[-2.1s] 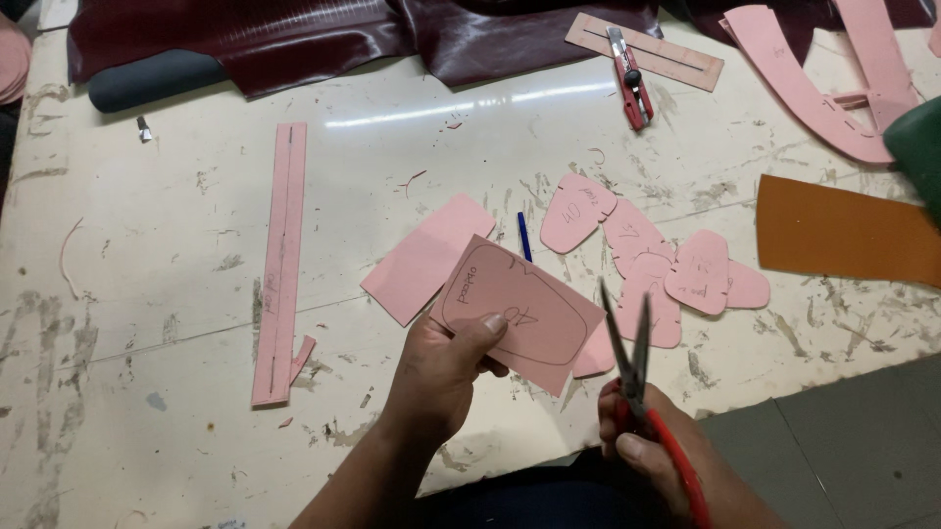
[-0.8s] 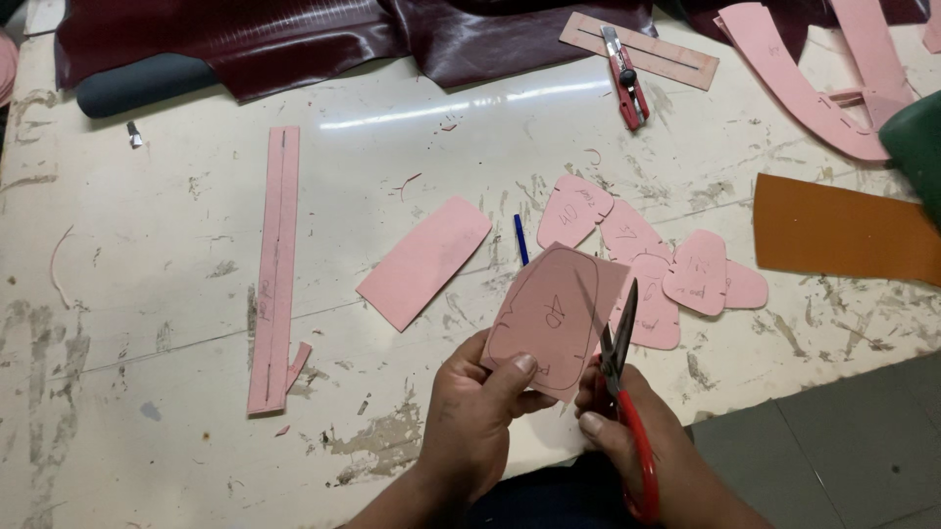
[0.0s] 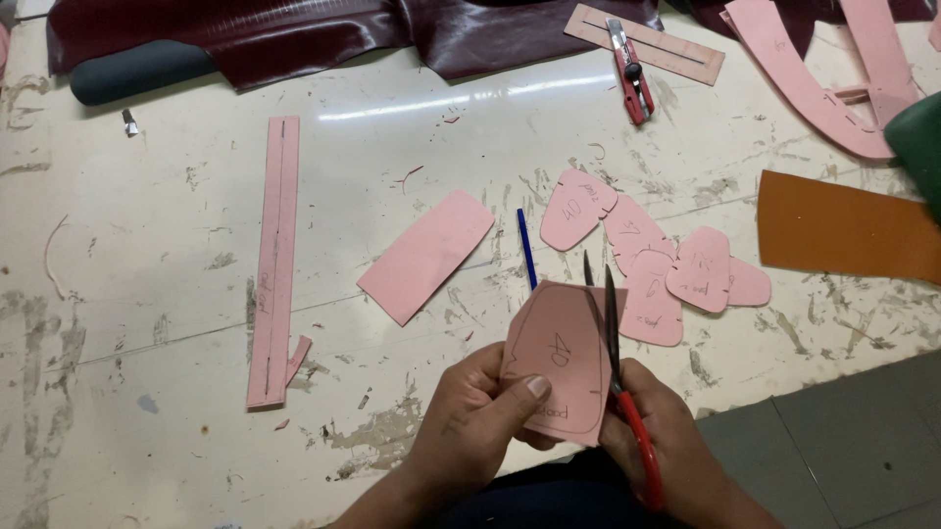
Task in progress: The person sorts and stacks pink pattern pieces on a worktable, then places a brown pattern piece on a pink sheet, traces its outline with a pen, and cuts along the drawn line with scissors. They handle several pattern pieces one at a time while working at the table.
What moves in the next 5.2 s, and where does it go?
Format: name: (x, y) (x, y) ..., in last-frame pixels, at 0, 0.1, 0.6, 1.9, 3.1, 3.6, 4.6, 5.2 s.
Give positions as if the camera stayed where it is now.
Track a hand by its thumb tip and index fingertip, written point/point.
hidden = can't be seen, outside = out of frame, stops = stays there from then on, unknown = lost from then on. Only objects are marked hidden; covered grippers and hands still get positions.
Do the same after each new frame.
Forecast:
red-handled scissors: (619, 389) (624, 397) (643, 407) (621, 424) (620, 423) (612, 423) (620, 423) (615, 416)
pink sheet with traced outline: (560, 360) (564, 368) (522, 323) (541, 326) (538, 326) (531, 328) (549, 355) (552, 368)
left hand: (538, 377)/(556, 373) (542, 388)/(561, 383) (525, 351)/(530, 314) (537, 351)/(539, 310) (534, 348)/(536, 308) (526, 332)/(529, 299) (544, 354)/(547, 325) (540, 345)/(553, 316)
right hand: (597, 416)/(584, 387) (601, 419)/(586, 382) (607, 430)/(604, 389) (592, 447)/(589, 417) (602, 450)/(605, 438) (591, 452)/(599, 437) (595, 452)/(590, 433) (584, 438)/(584, 419)

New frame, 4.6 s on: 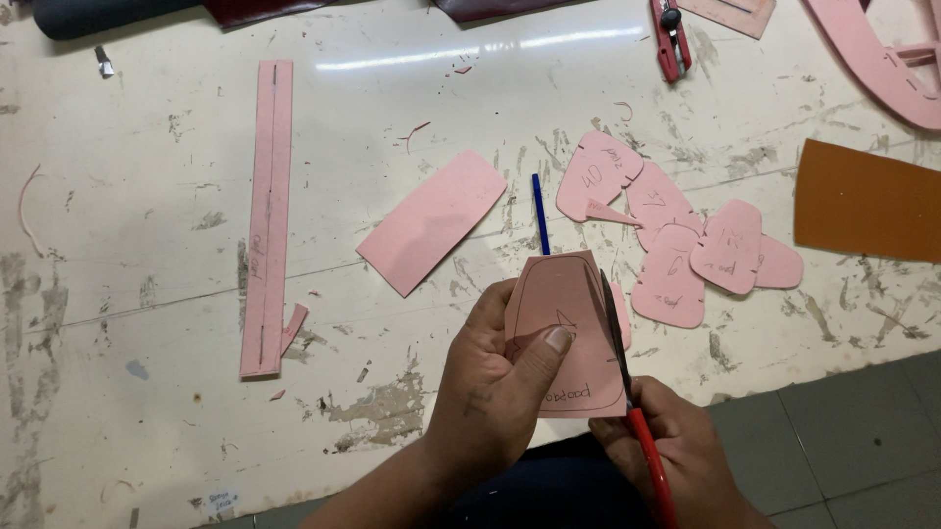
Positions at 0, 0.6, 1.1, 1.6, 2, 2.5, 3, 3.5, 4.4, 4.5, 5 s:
red-handled scissors: (631, 403) (626, 395) (630, 392) (627, 393) (626, 401) (636, 404) (637, 405) (637, 403) (642, 404) (644, 405) (651, 407)
pink sheet with traced outline: (566, 335) (569, 348) (574, 364) (572, 365) (567, 370) (581, 404) (578, 406) (579, 417) (574, 424) stops
left hand: (562, 334)/(565, 302) (558, 324)/(572, 292) (565, 341)/(578, 308) (562, 341)/(574, 311) (559, 331)/(576, 316) (574, 343)/(595, 338) (573, 342)/(593, 346) (579, 351)/(601, 349) (583, 363)/(599, 364) (582, 363)/(599, 364) (586, 365)/(596, 376)
right hand: (603, 430)/(598, 410) (593, 416)/(593, 396) (603, 417)/(592, 388) (607, 427)/(597, 391) (610, 424)/(601, 403) (606, 422)/(598, 387) (614, 424)/(598, 394) (615, 421)/(603, 388) (615, 438)/(608, 392) (618, 445)/(609, 397) (626, 445)/(617, 397)

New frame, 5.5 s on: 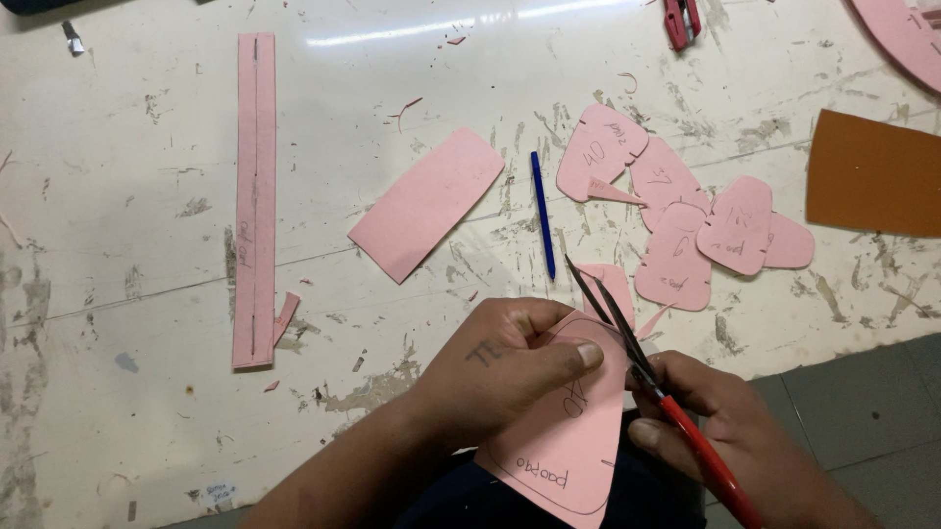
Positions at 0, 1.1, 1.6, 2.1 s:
pink sheet with traced outline: (563, 413) (550, 416) (547, 419) (542, 385)
left hand: (586, 354)/(596, 363) (586, 363)/(585, 372) (586, 369)/(587, 372) (539, 286)/(572, 301)
right hand: (630, 427)/(640, 401) (641, 433)/(662, 421) (648, 441)/(666, 425) (643, 424)/(656, 411)

